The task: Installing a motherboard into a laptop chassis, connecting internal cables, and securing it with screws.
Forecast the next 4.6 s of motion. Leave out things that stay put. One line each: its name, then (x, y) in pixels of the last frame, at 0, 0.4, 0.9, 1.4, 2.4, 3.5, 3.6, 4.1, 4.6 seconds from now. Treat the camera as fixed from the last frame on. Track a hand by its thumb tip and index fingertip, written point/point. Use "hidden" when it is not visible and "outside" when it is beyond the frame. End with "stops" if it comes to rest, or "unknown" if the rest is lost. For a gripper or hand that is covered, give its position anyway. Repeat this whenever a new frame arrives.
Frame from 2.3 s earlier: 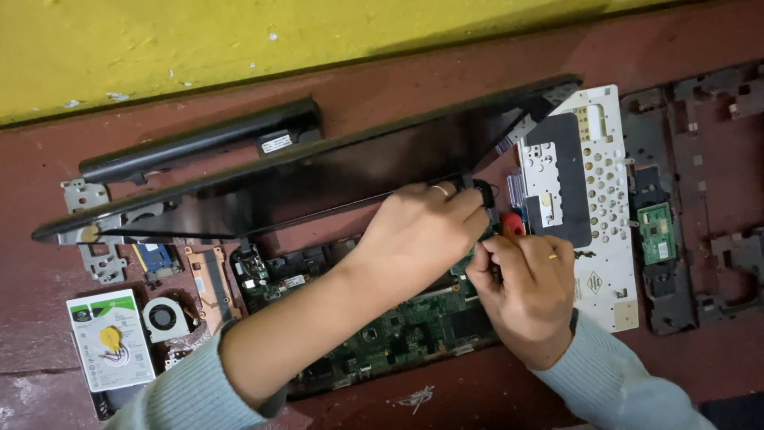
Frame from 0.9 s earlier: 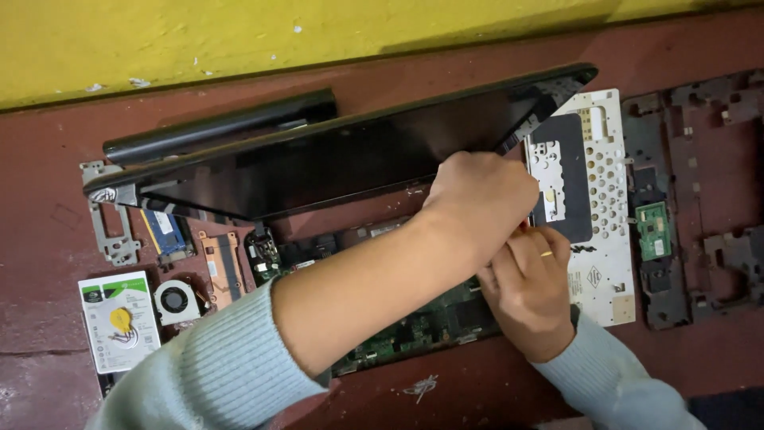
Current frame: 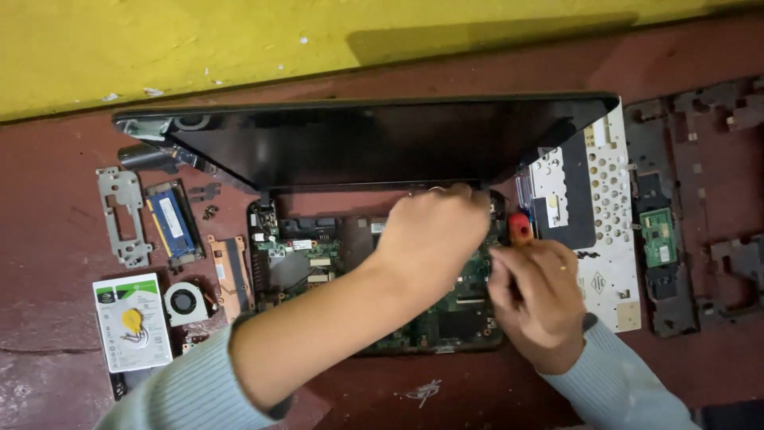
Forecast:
left hand: (431, 246)/(464, 221) (460, 239)/(473, 236) (466, 267)/(481, 261) (453, 270)/(481, 258) (456, 280)/(473, 261) (452, 281)/(490, 257) (439, 283)/(484, 259) (438, 283)/(486, 256) (444, 285)/(482, 265)
right hand: (496, 262)/(493, 257) (506, 268)/(493, 252) (493, 291)/(492, 277) (484, 293)/(491, 283) (484, 298)/(487, 283) (496, 300)/(496, 278) stops

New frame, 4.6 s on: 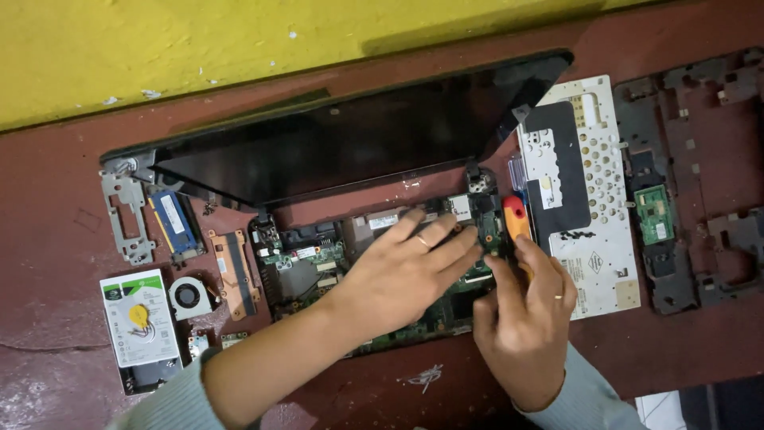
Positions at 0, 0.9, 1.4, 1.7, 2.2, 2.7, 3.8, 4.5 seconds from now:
left hand: (440, 271)/(477, 249) (344, 349)/(353, 303) (358, 380)/(335, 308) (356, 378)/(328, 302) (330, 375)/(290, 285) (312, 370)/(278, 285) (135, 345)/(137, 330) (301, 374)/(275, 371)
right hand: (494, 288)/(491, 261) (492, 263)/(486, 247) (460, 239)/(469, 182) (469, 243)/(471, 196) (480, 249)/(472, 210) (515, 241)/(503, 228) (521, 225)/(518, 219) (522, 284)/(545, 255)

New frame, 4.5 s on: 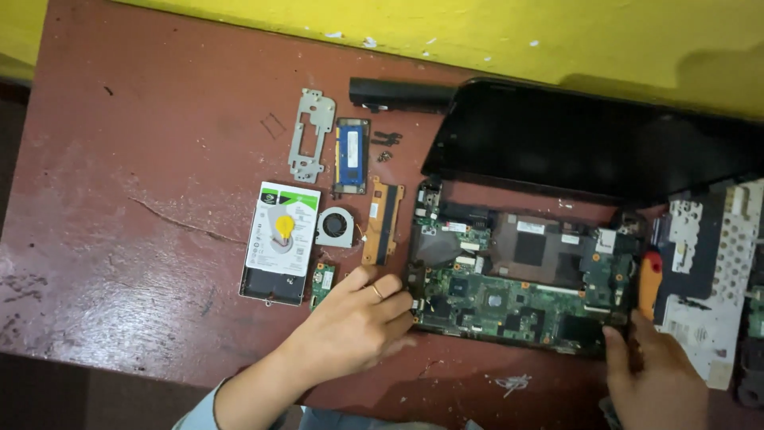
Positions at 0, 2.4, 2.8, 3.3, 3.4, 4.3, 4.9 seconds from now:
small silver cooling fan: (335, 226) (332, 224) (356, 242) hidden hidden hidden (438, 245)
left hand: (415, 335)/(395, 323) (338, 253)/(333, 204) (354, 266)/(365, 220) (394, 221)/(425, 220) (398, 223)/(428, 222) (399, 240)/(428, 237) (417, 260)/(441, 255)

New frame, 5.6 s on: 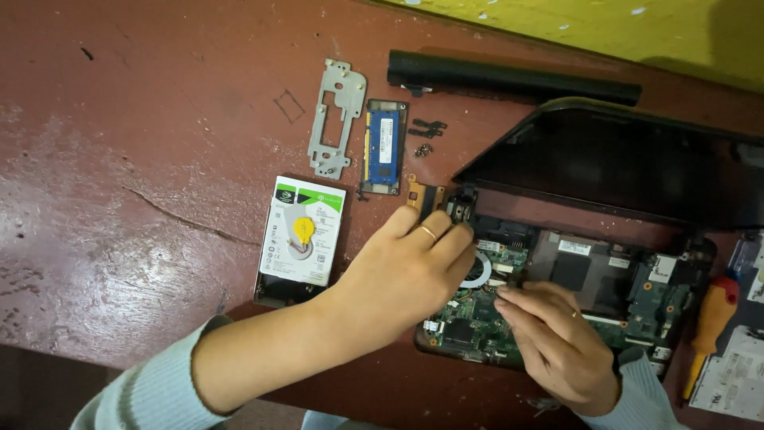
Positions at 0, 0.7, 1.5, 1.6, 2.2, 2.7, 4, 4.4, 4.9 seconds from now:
small silver cooling fan: (474, 269) (474, 266) (469, 269) (466, 268) (461, 265) (456, 256) stops
orange screwdriver with red cap: (713, 322) (713, 322) (713, 322) (713, 322) (713, 322) (713, 322) (713, 322) (700, 295) outside
left hand: (446, 250)/(460, 247) (429, 274)/(473, 261) (446, 266)/(469, 242) (445, 267)/(467, 237) (437, 262)/(436, 248) (395, 245)/(406, 212) (378, 237)/(384, 219) (504, 298)/(507, 290) (621, 349)/(620, 347)
right hand: (504, 318)/(499, 304) (524, 299)/(516, 290) (530, 295)/(524, 286) (530, 295)/(523, 285) (528, 295)/(521, 284) (525, 298)/(520, 289) (569, 319)/(584, 298) (685, 305)/(728, 281) outside

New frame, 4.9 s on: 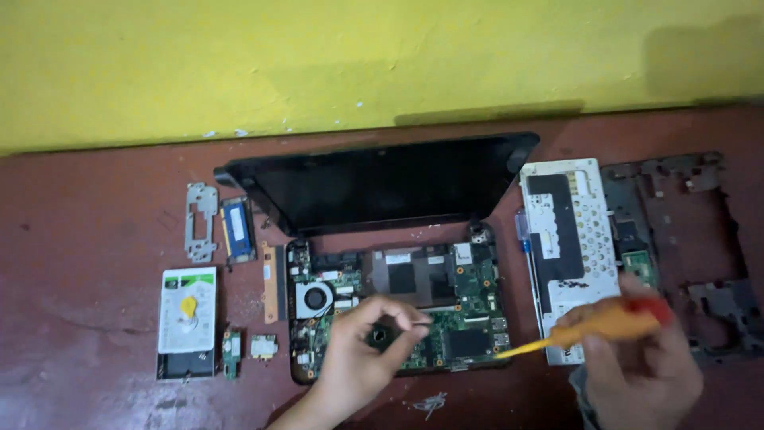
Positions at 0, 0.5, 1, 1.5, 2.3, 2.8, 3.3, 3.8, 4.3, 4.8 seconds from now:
orange screwdriver with red cap: (603, 325) (595, 384) (585, 383) (549, 372) (356, 286) (333, 295) (325, 316) (287, 310) (240, 308) (240, 302)
tiny black screw: (430, 322) (451, 353) (438, 344) (423, 340) (291, 288) (280, 288) (285, 289) hidden hidden hidden
left hand: (422, 334)/(411, 331) (437, 357)/(425, 357) (431, 345)/(415, 351) (387, 348)/(387, 354) (300, 352)/(289, 320) (298, 353)/(288, 321) (300, 352)/(289, 319) (273, 338)/(259, 288) (271, 343)/(265, 271) (267, 322)/(267, 267)
right hand: (584, 332)/(618, 287) (604, 392)/(637, 369) (590, 387)/(622, 371) (542, 371)/(579, 356) (345, 294)/(361, 271) (325, 306)/(330, 277) (316, 333)/(309, 305) (283, 336)/(311, 304) (246, 327)/(245, 299) (234, 329)/(261, 302)

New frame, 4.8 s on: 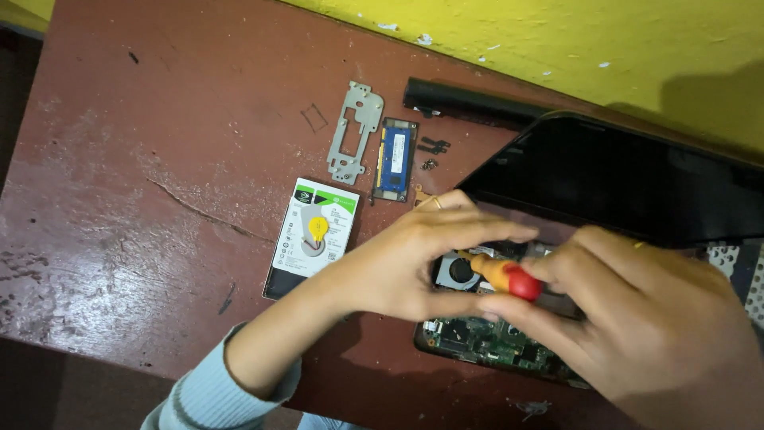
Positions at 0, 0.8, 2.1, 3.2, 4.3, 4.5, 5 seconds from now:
orange screwdriver with red cap: (499, 274) (501, 267) (497, 281) (485, 268) (478, 271) stops
left hand: (496, 300)/(526, 239) (489, 279)/(523, 213) (482, 281)/(513, 264) (475, 282)/(493, 275) (428, 280)/(433, 250) (435, 270)/(438, 258) (430, 286)/(440, 253)
right hand: (481, 302)/(544, 287) (544, 311)/(493, 276) (528, 309)/(498, 278) (526, 310)/(484, 280) (523, 304)/(479, 295) (512, 307)/(474, 294) (505, 310)/(475, 293)

